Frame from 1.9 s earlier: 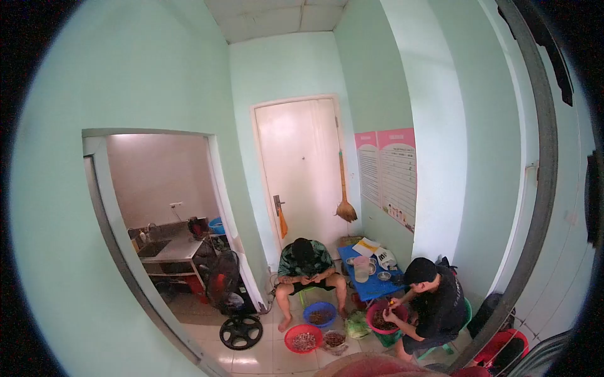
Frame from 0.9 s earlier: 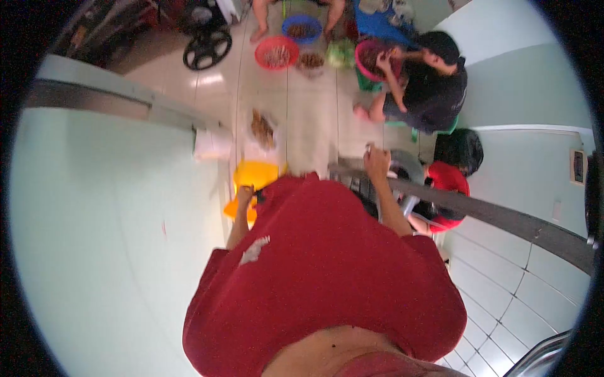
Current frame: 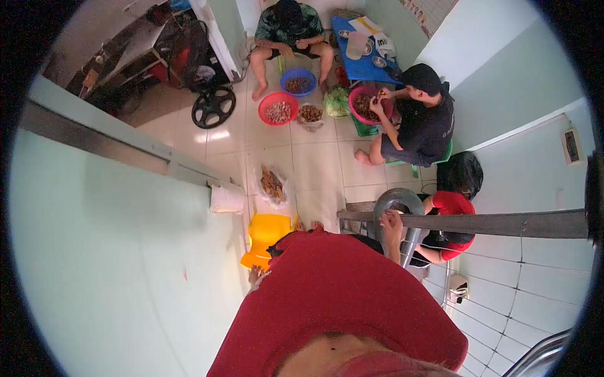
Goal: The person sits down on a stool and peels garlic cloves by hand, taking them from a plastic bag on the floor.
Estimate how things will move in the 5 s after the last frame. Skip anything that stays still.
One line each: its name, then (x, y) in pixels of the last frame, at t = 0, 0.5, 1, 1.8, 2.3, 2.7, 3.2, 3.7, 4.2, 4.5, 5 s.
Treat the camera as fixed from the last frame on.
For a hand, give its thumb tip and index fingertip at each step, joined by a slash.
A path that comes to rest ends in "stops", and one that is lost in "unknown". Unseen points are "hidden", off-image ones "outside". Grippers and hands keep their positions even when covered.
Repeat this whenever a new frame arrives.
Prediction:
yellow plastic stool: (267, 236) (267, 236) (267, 236) (264, 255) (255, 248) (238, 252) (245, 256) (251, 259) stops
left hand: (252, 264)/(255, 264) (272, 222)/(270, 222) (283, 278)/(284, 283) (279, 268)/(277, 270) (258, 254)/(253, 258) (242, 211)/(235, 217) (239, 200)/(235, 198) (241, 213)/(237, 208) (122, 70)/(108, 77) (84, 63)/(74, 63) (70, 74)/(64, 70)
right hand: (384, 214)/(386, 209) (367, 193)/(367, 187) (367, 195)/(367, 190) (367, 195)/(368, 189) (364, 191)/(365, 185) (327, 196)/(328, 198) (320, 188)/(322, 195) (336, 162)/(336, 163) outside outside outside

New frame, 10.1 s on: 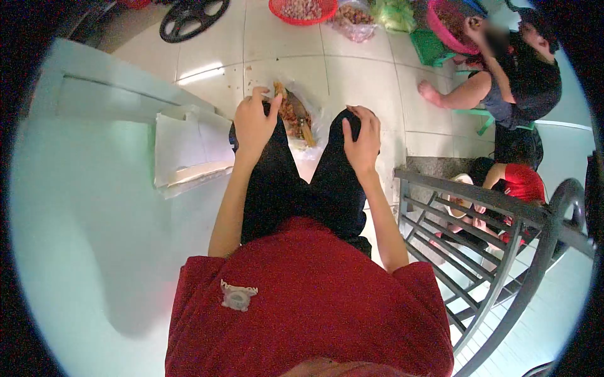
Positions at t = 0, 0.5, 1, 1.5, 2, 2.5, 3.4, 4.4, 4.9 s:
left hand: (278, 97)/(265, 93) (268, 152)/(244, 143) (283, 156)/(274, 152) (266, 204)/(249, 201) (269, 99)/(254, 89) (268, 71)/(260, 65) (258, 56)/(250, 49) (247, 48)/(234, 44) (245, 47)/(233, 43)
right hand: (348, 121)/(356, 109) (350, 150)/(347, 143) (352, 152)/(351, 148) (358, 162)/(357, 157) (313, 136)/(313, 125) (284, 145)/(283, 133) (284, 138)/(285, 134) (300, 142)/(301, 132) (293, 140)/(296, 125)

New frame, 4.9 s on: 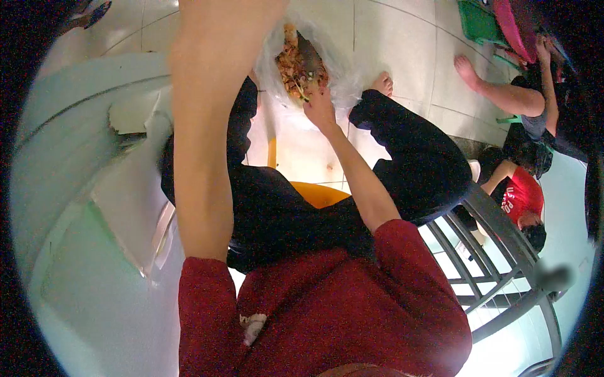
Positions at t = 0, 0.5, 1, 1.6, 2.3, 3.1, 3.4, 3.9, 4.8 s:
knife with wooden handle: (311, 64) (334, 60) (333, 78) (334, 79) (329, 72) (333, 63) (327, 76) (343, 58) (319, 51)
left hand: outside outside outside (316, 4)/outside (316, 0)/outside outside outside outside outside
right hand: (308, 102)/(313, 82) (345, 75)/(345, 70) (349, 101)/(344, 93) (354, 100)/(351, 95) (348, 93)/(339, 84) (354, 84)/(343, 78) (351, 96)/(343, 93) (365, 87)/(355, 76) (342, 96)/(334, 71)

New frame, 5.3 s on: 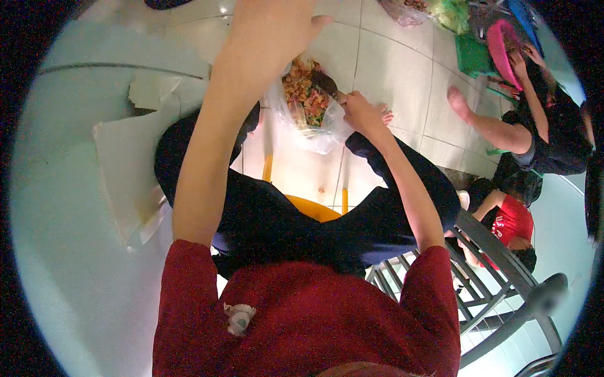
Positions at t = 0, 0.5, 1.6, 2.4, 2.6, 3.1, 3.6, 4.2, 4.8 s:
knife with wooden handle: (328, 86) (325, 87) (320, 101) stops
garlic piece: hidden hidden (306, 82) (372, 43) (374, 52) (360, 60) (345, 69) (332, 55) (347, 72)
left hand: (326, 19)/(302, 2) (323, 20)/outside (324, 22)/(301, 2) (360, 66)/(360, 43) (366, 70)/(362, 50) (354, 64)/(346, 56) (336, 62)/(327, 55) (329, 54)/(319, 48) (335, 49)/(329, 39)
right hand: (348, 113)/(340, 96) (323, 124)/(324, 113) (307, 86)/(311, 80) (372, 61)/(364, 48) (380, 64)/(371, 51) (369, 62)/(371, 57) (355, 63)/(363, 60) (318, 86)/(326, 65) (350, 75)/(345, 70)

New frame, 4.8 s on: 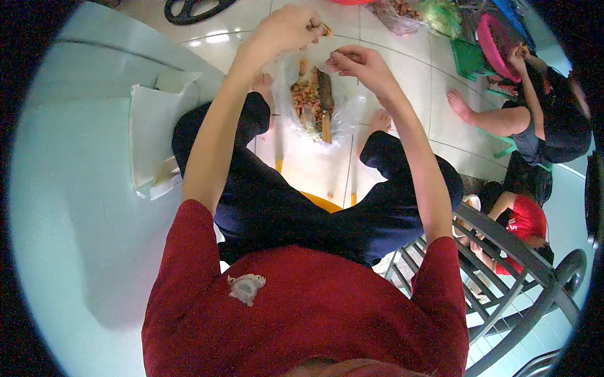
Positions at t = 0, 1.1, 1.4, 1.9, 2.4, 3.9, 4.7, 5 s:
garlic piece: (334, 56) hidden hidden hidden (431, 45) (370, 34) (364, 42) (361, 39)
left hand: (321, 36)/(316, 30) (275, 58)/(271, 53) (268, 40)/(264, 36) (291, 63)/(286, 55) (312, 77)/(314, 66) (365, 36)/(363, 29) (359, 42)/(357, 38) (356, 37)/(352, 36)
right hand: (336, 55)/(333, 56) (462, 58)/(464, 59) (460, 56)/(463, 59) (445, 47)/(450, 43) (430, 57)/(432, 51) (384, 42)/(382, 36) (369, 51)/(375, 52) (370, 39)/(370, 40)

